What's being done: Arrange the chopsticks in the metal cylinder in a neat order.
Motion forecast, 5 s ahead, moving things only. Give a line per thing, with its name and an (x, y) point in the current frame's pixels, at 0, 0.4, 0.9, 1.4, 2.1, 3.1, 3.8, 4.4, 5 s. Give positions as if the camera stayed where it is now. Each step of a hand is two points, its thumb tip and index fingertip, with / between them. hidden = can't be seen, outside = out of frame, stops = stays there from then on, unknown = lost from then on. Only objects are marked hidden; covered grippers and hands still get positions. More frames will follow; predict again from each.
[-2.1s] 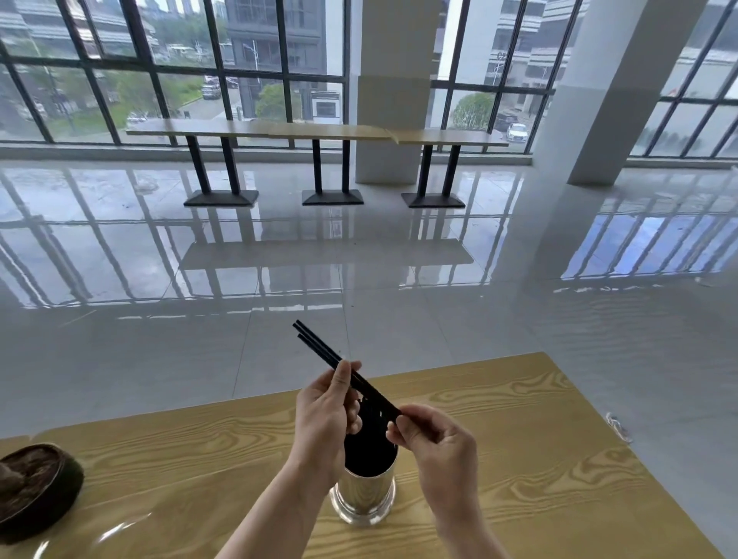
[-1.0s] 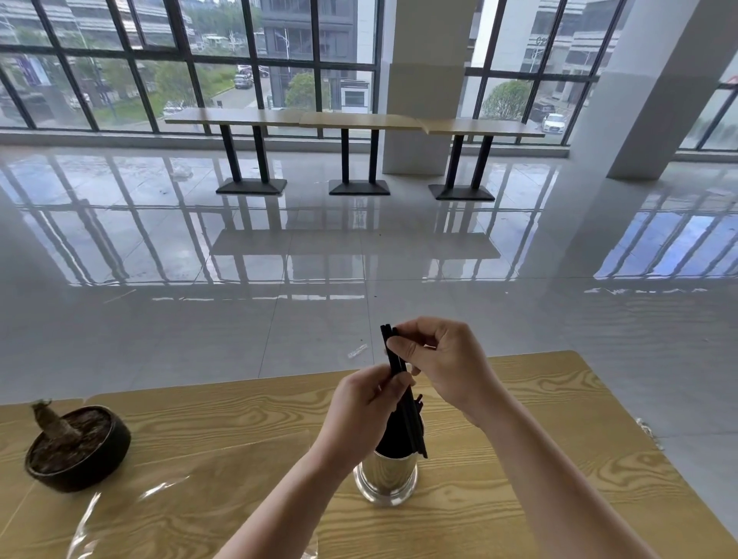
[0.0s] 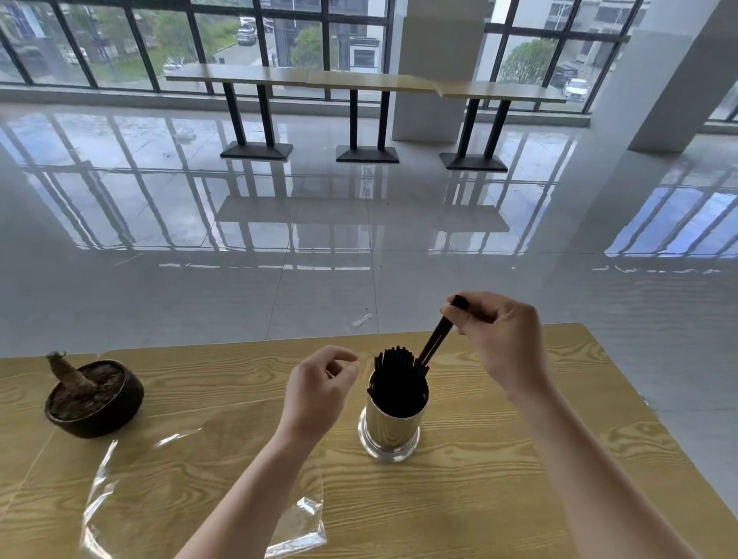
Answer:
small bunch of black chopsticks: (436, 339) (413, 359) hidden hidden hidden hidden hidden hidden hidden
small bunch of black chopsticks: hidden hidden hidden hidden hidden (380, 357) (381, 342) (374, 335) (370, 327)
left hand: (355, 365)/(359, 362) (382, 395)/(374, 377) (379, 381)/(379, 371) (366, 371)/(366, 364) (384, 356)/(389, 353) (381, 354)/(380, 349) (383, 326)/(386, 324) (357, 298)/(359, 294) (337, 294)/(335, 287)
right hand: (443, 309)/(450, 297) (406, 356)/(409, 348) (397, 381)/(399, 357) (383, 344)/(382, 334) (382, 343)/(381, 341) (389, 340)/(384, 342) (377, 313)/(379, 318) (416, 316)/(413, 319) (399, 372)/(407, 338)

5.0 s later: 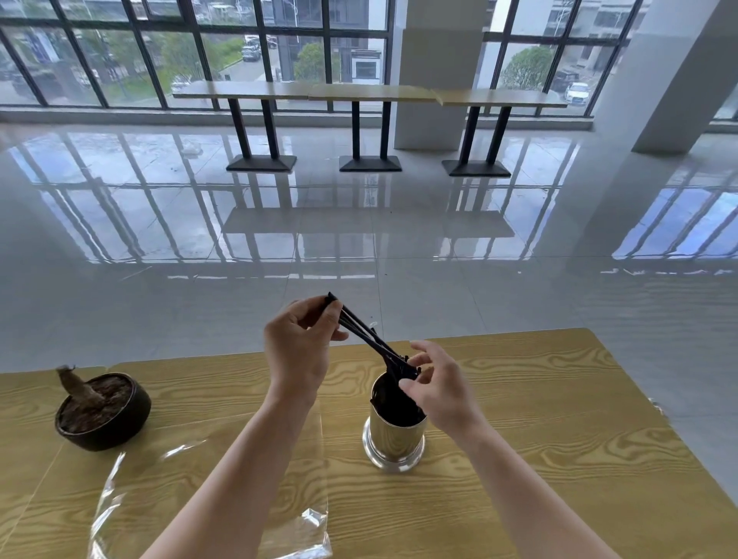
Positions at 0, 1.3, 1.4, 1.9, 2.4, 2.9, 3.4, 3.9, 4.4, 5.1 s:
small bunch of black chopsticks: (369, 337) (345, 307) (347, 304) (368, 321) (442, 326) (424, 361) hidden hidden hidden hidden
left hand: (337, 304)/(334, 298) (288, 291)/(288, 292) (288, 293)/(287, 296) (313, 334)/(311, 340) (355, 378)/(349, 372) (385, 396)/(383, 387) (394, 383)/(395, 373) (389, 396)/(390, 368) (389, 392)/(379, 361) (386, 385)/(399, 380)
right hand: (400, 380)/(409, 347) (401, 377)/(407, 361) (402, 373)/(412, 345) (406, 307)/(397, 310) (462, 302)/(458, 304) (422, 346)/(427, 358) (404, 367)/(411, 347) (421, 369)/(416, 365) (406, 407)/(436, 366) (390, 375)/(405, 365)

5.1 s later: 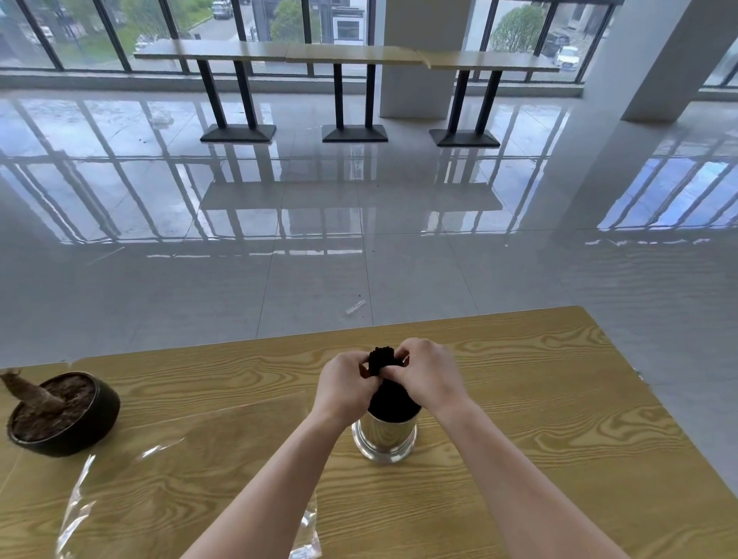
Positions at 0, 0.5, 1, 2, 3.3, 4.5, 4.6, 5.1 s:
left hand: (376, 380)/(390, 374) (377, 370)/(385, 366) (375, 392)/(373, 353) (382, 376)/(366, 371) (384, 390)/(363, 339) (369, 374)/(367, 386) (367, 375)/(363, 384) (364, 389)/(346, 353)
right hand: (379, 368)/(396, 356) (407, 369)/(413, 363) (424, 371)/(423, 353) (407, 369)/(405, 359) (392, 375)/(389, 334) (390, 381)/(410, 343) stops

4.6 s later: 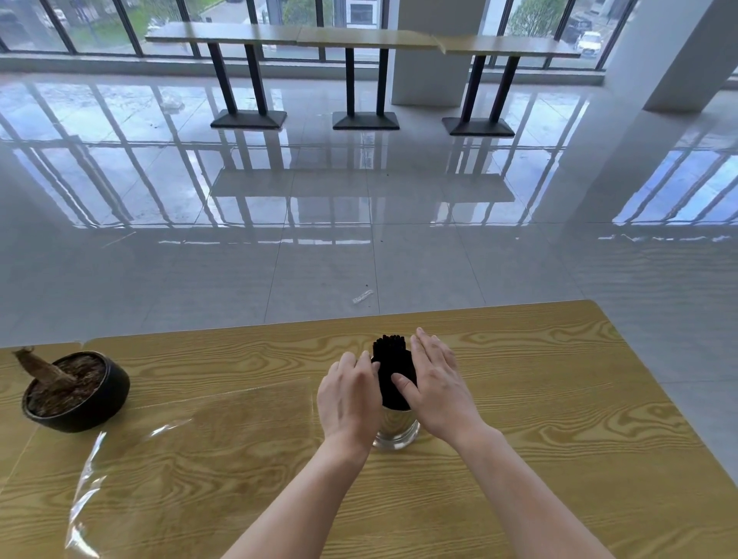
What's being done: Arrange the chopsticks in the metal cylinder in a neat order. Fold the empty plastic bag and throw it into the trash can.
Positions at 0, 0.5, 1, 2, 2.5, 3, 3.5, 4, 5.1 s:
clear plastic bag: (196, 470) (196, 470) (196, 470) (213, 486) (200, 489) (160, 493) (154, 526) outside outside
left hand: (372, 362)/(368, 371) (369, 376)/(352, 340) (328, 392)/(321, 362) (110, 538)/outside (124, 535)/(124, 532) (142, 524)/(134, 521) outside/(97, 543) outside outside
right hand: (396, 370)/(416, 333) (399, 369)/(415, 332) (384, 377)/(388, 342) (288, 503)/(326, 491) (281, 477)/(283, 475) outside (202, 535)/(209, 515) outside outside

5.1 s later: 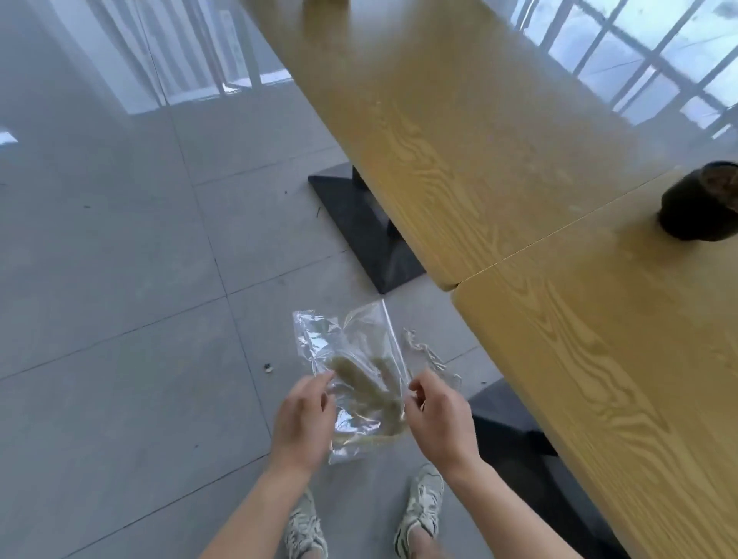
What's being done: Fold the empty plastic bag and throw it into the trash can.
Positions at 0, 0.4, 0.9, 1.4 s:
clear plastic bag: (355, 378) (357, 384) (358, 397) (359, 400)
left hand: (327, 395)/(333, 371) (337, 392)/(345, 378) (332, 407)/(339, 405) (338, 408)/(336, 408)
right hand: (411, 397)/(416, 400) (389, 390)/(390, 392) (385, 411)/(380, 409) (381, 410)/(378, 411)

